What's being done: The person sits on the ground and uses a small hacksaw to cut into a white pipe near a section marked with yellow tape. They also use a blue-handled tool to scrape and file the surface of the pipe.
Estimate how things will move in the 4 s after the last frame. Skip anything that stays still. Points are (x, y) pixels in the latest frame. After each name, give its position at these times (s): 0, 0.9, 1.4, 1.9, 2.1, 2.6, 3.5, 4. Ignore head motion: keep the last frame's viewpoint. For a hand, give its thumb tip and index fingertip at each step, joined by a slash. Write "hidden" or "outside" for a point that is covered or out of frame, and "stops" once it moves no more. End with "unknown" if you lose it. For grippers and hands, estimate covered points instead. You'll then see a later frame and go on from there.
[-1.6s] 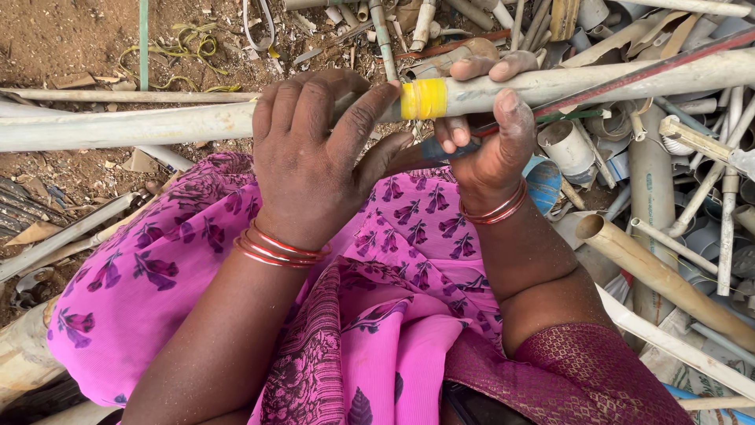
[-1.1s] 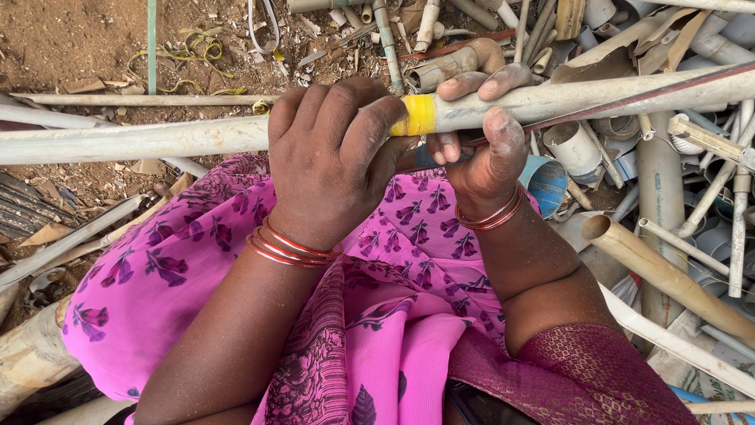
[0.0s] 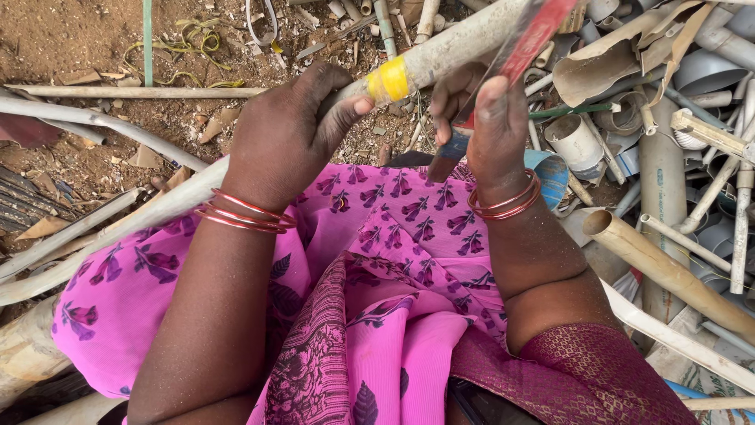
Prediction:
long white pipe with yellow tape band: (375, 86) (360, 84) (343, 79) (348, 72) (345, 75) (351, 72) (388, 95) (388, 98)
red saw blade with blue-wrapped handle: (505, 68) (381, 78) (373, 88) (382, 80) (368, 80) (418, 79) (467, 91) (465, 94)
left hand: (371, 106)/(345, 86) (372, 116)/(343, 71) (363, 107)/(335, 63) (362, 103)/(335, 65) (363, 104)/(336, 61) (357, 103)/(334, 72) (386, 121)/(367, 91) (372, 110)/(364, 103)
right hand: (492, 87)/(448, 87) (390, 126)/(390, 112) (373, 128)/(382, 116) (384, 107)/(388, 88) (371, 111)/(377, 92) (402, 104)/(400, 90) (483, 64)/(468, 45) (479, 60)/(468, 45)

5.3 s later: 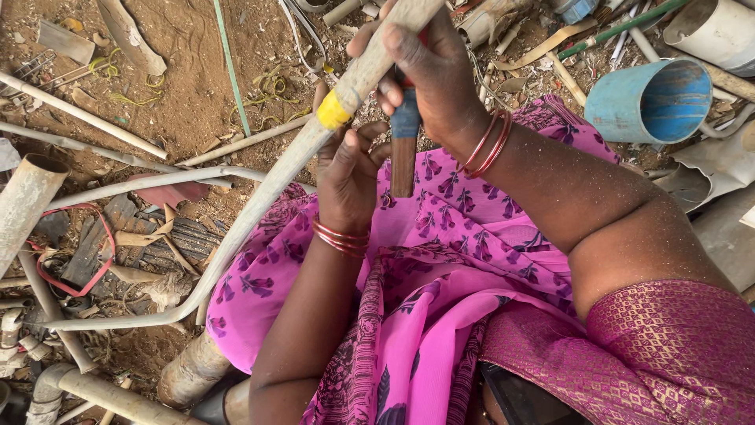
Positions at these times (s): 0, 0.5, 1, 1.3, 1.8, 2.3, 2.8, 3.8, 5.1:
long white pipe with yellow tape band: (328, 118) (328, 124) (319, 140) (325, 124) (321, 124) (323, 128) (317, 139) (315, 135) (301, 168)
red saw blade with blue-wrapped handle: (407, 71) (408, 78) (399, 87) (403, 81) (397, 80) (399, 79) (396, 86) (391, 87) (382, 103)
yellow tape strip: hidden hidden hidden hidden hidden (295, 134) (279, 119) hidden (206, 124)
left hand: (349, 133)/(333, 95) (318, 153)/(325, 147) (268, 100)/(234, 83) (391, 166)/(380, 149) (345, 125)/(350, 118) (307, 137)/(297, 148) (261, 127)/(233, 94) (332, 124)/(324, 101) (170, 130)/(182, 137)
right hand: (396, 33)/(390, 24) (390, 49)/(386, 37) (389, 67)/(382, 52) (381, 46)/(376, 36) (378, 47)/(373, 40) (375, 57)/(369, 39) (373, 74)/(366, 58) (370, 67)/(366, 56) (358, 106)/(350, 90)

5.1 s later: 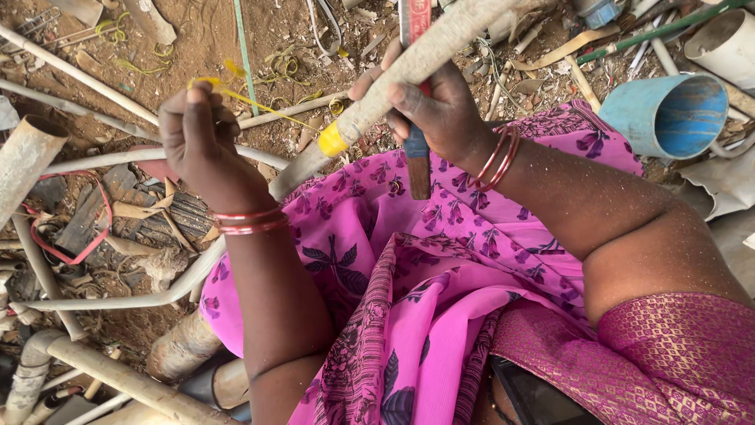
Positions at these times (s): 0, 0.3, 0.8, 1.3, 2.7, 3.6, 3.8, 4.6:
long white pipe with yellow tape band: (329, 145) (329, 149) (342, 125) (352, 114) (350, 114) (354, 105) (354, 105) (380, 99)
red saw blade with blue-wrapped handle: (419, 85) (421, 86) (431, 75) (437, 75) (435, 77) (442, 67) (441, 69) (491, 20)
yellow tape strip: (234, 92) (292, 107) (357, 145) (335, 90) (339, 101) hidden hidden hidden
left hand: (197, 94)/(208, 103) (268, 86)/(264, 94) (345, 164)/(353, 167) (367, 122)/(338, 98) (357, 119)/(342, 104) (409, 134)/(393, 119) (423, 145)/(414, 128) (370, 129)/(342, 93)
right hand: (395, 86)/(387, 70) (400, 92)/(390, 72) (418, 57)/(410, 38) (432, 33)/(425, 27) (426, 36)/(416, 27) (434, 25)/(415, 29) (434, 27)/(418, 25) (489, 64)/(481, 28)

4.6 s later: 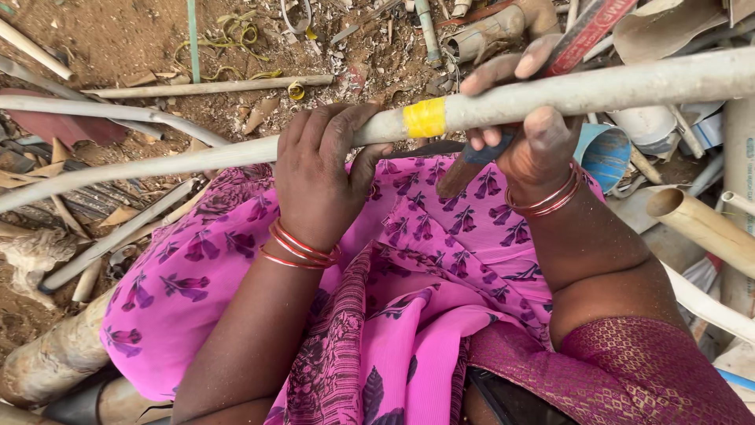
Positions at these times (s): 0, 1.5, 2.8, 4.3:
long white pipe with yellow tape band: (413, 120) (413, 124) (388, 150) (376, 91)
red saw blade with blue-wrapped handle: (552, 71) (519, 66) (501, 105) (458, 77)
yellow tape strip: hidden hidden (372, 115) (391, 106)
left hand: (389, 147)/(369, 104) (398, 147)/(391, 125) (352, 95)/(339, 84) (398, 117)/(402, 109)
right hand: (546, 114)/(532, 74) (518, 85)/(508, 70) (490, 122)/(485, 103) (467, 20)/(433, 40)

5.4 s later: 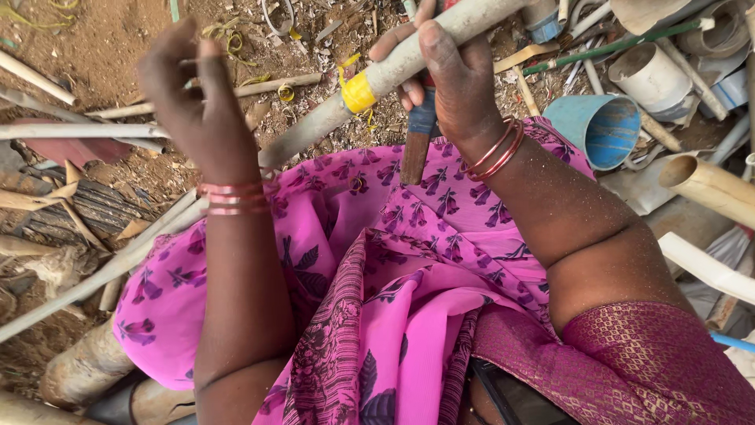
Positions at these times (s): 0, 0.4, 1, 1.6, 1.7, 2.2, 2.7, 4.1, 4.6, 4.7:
long white pipe with yellow tape band: (353, 97) (349, 90) (353, 97) (358, 77) (360, 81) (359, 106) (362, 112) (360, 115) (356, 112) (353, 114)
red saw blade with blue-wrapped handle: (431, 68) (423, 60) (423, 69) (415, 57) (416, 61) (431, 74) (435, 80) (427, 87) (425, 84) (420, 83)
yellow tape strip: (347, 66) (332, 51) (295, 54) (244, 57) (216, 55) hidden hidden hidden hidden hidden
left hand: (223, 47)/(205, 37) (360, 118)/(326, 82) (348, 105)/(345, 95) (269, 103)/(272, 114) (251, 75)/(221, 53) (350, 122)/(339, 97) (346, 119)/(340, 108) (338, 104)/(347, 89) (338, 117)/(337, 98) (340, 117)/(339, 100)
right hand: (432, 29)/(422, 30) (414, 11)/(389, 36) (411, 25)/(400, 27) (399, 7)/(383, 16) (404, 12)/(385, 22) (423, 45)/(415, 49) (426, 58)/(418, 61) (411, 54)/(403, 60) (405, 51)/(402, 54) (401, 54)/(400, 56)

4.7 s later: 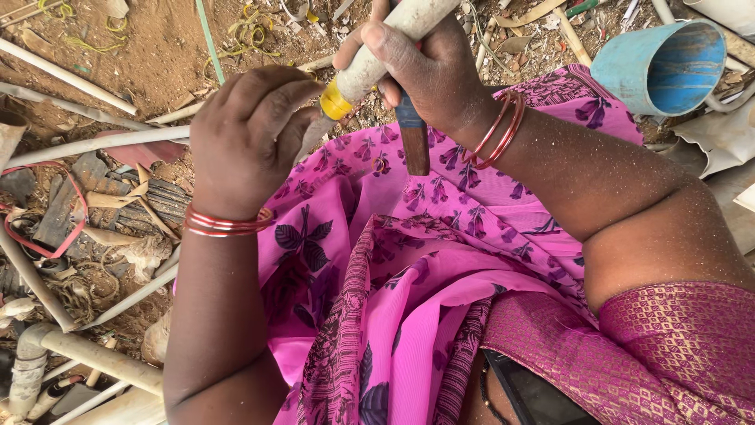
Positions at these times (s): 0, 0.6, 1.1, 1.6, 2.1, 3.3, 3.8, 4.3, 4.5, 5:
long white pipe with yellow tape band: (333, 104) (331, 110) (346, 88) (343, 76) (344, 74) (340, 66) (340, 74) (340, 78) (338, 74) (342, 64)
red saw blade with blue-wrapped handle: (401, 59) (396, 62) outside outside outside outside outside outside outside outside
left hand: (318, 110)/(311, 93) (323, 98)/(310, 96) (320, 97)/(317, 72) (335, 92)/(328, 66) (339, 82)/(328, 54) (337, 80)/(331, 56) (334, 81)/(322, 56) (335, 72)/(312, 37) (332, 62)/(313, 36) (343, 100)/(332, 77)
right hand: (373, 31)/(375, 33) (363, 42)/(370, 50) (376, 19)/(372, 25) outside outside outside outside (369, 0)/outside outside outside

